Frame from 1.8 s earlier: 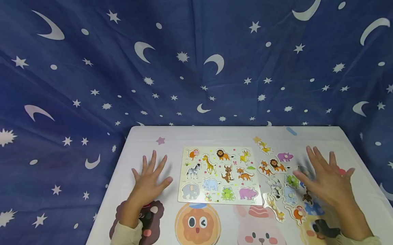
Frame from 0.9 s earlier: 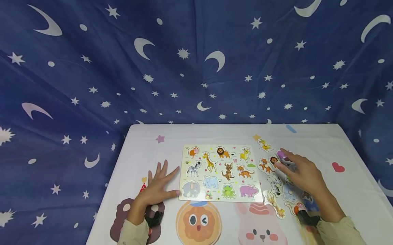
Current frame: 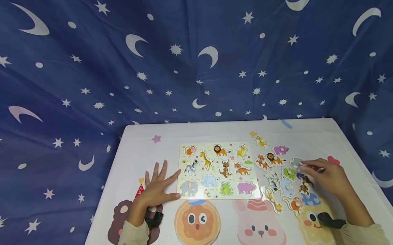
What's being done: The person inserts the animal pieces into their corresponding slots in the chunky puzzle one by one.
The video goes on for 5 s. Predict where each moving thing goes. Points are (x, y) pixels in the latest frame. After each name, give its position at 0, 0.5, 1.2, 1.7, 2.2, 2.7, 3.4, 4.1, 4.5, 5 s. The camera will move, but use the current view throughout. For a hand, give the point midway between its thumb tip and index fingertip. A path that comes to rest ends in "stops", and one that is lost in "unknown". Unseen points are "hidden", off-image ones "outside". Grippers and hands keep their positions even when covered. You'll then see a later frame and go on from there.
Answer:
orange monkey puzzle piece: (296, 205) (296, 205) (295, 205) (295, 205) (295, 203) (281, 189) (210, 156) (189, 150) stops
right hand: (300, 165) (295, 186) (294, 202) (293, 206) (293, 205) (281, 190) (211, 156) (188, 151) (188, 152) (196, 146)

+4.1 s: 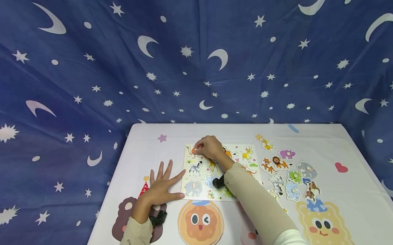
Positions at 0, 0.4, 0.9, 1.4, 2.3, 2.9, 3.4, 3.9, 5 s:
giraffe puzzle piece: (275, 195) (275, 195) (275, 195) (275, 195) (275, 195) (275, 195) (280, 205) (280, 194) (276, 181)
right hand: (194, 152) (193, 152) (202, 146) (243, 140) (280, 156) (275, 197) (275, 205) (278, 195) (273, 180)

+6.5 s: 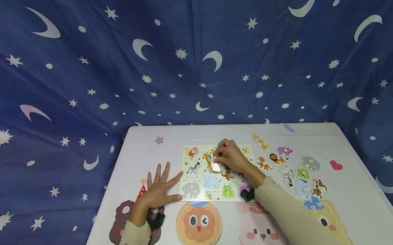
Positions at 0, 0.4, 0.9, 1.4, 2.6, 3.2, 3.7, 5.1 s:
lion puzzle piece: (278, 159) (278, 159) (278, 159) (278, 159) (276, 158) (276, 159) (267, 152) (223, 152)
right hand: (213, 160) (208, 160) (206, 161) (207, 162) (274, 158) (276, 159) (266, 153) (221, 153)

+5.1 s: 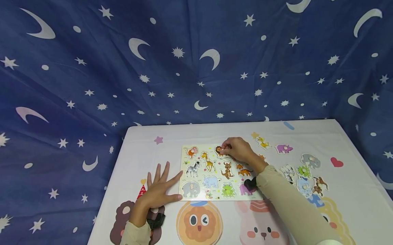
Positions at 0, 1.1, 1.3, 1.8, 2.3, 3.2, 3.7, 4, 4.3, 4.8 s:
yellow deer puzzle piece: (263, 143) (263, 143) (263, 143) (263, 142) (263, 142) (257, 147) (247, 150) (244, 152) stops
right hand: (221, 152) (221, 152) (221, 151) (249, 139) (260, 142) (257, 146) (246, 151) (242, 152) stops

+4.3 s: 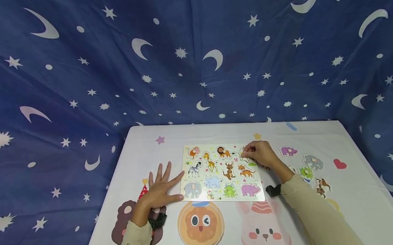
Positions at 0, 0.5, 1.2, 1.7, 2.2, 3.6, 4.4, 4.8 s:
right hand: (243, 154) (244, 154) (243, 154) (244, 154) (262, 148) (290, 178) (285, 175) (284, 173)

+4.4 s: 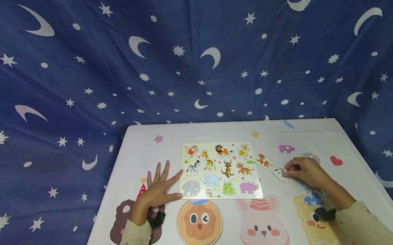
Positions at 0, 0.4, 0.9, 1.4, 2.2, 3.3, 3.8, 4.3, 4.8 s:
zebra puzzle piece: (281, 174) (282, 172) (282, 172) (274, 170) (221, 164) (193, 169) stops
right hand: (283, 172) (282, 170) (280, 170) (273, 166) (219, 160) (192, 166) (192, 167) (192, 168) (212, 157)

